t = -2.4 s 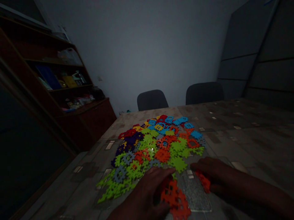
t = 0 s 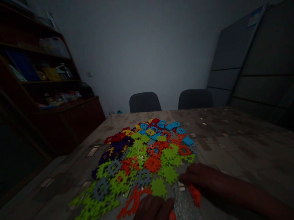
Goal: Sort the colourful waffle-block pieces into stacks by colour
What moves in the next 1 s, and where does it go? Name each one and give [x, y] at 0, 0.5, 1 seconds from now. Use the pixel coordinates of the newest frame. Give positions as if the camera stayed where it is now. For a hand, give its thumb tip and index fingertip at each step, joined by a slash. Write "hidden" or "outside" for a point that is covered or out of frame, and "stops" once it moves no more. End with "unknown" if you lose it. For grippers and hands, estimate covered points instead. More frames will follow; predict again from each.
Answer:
small stack of orange waffle pieces: [195, 194] [202, 192] hidden
right hand: [199, 186]/[184, 187] [210, 190]/[185, 172] unknown

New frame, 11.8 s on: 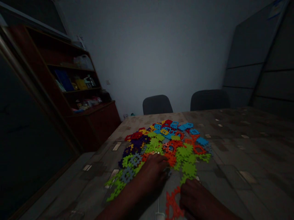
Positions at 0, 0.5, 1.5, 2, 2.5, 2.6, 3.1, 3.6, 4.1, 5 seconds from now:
orange triangular waffle piece: [173, 205] [173, 205] [179, 187] [177, 187] [175, 191] stops
orange square frame with round hole: hidden hidden [184, 183] [189, 178] [205, 201] [209, 207] [200, 194] [201, 198] [217, 200] [212, 199]
orange square waffle piece: [170, 159] [170, 159] [170, 159] [170, 159] [170, 159] [170, 159] [170, 160] [170, 159] [176, 179] [188, 210]
left hand: [163, 171]/[171, 169] [160, 166]/[168, 162] [182, 204]/[180, 177] [172, 185]/[180, 178] [167, 179]/[172, 181] [165, 169]/[170, 169] [163, 162]/[166, 167] [165, 162]/[167, 165] [173, 185]/[176, 183] [168, 166]/[170, 163]
right hand: [175, 207]/[182, 208] [180, 210]/[182, 207] [185, 192]/[185, 192] [191, 183]/[192, 185] unknown

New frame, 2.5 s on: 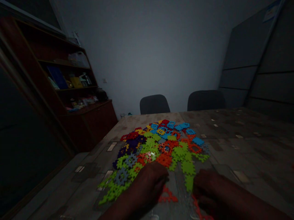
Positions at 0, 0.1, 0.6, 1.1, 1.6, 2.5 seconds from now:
orange square frame with round hole: [200, 202] [203, 208] [196, 194] [196, 198] [212, 201] [207, 199]
orange square waffle piece: [164, 160] [164, 160] [166, 161] [166, 160] [171, 180] [183, 211]
left hand: [162, 180]/[168, 182] [161, 170]/[166, 170] [159, 162]/[162, 168] [161, 162]/[163, 165] [168, 186]/[171, 183] [164, 167]/[166, 164]

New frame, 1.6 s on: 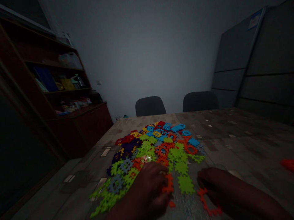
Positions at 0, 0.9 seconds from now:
orange square waffle piece: [168, 184] [181, 216]
left hand: [165, 191]/[168, 188] [161, 170]/[163, 167]
right hand: [209, 190]/[206, 191] [218, 210]/[205, 196]

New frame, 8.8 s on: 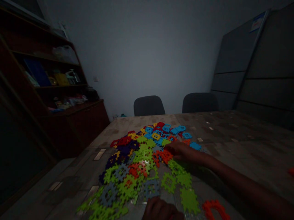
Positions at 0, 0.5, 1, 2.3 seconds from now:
bunch of orange waffle pieces: hidden [170, 152] [175, 156] outside

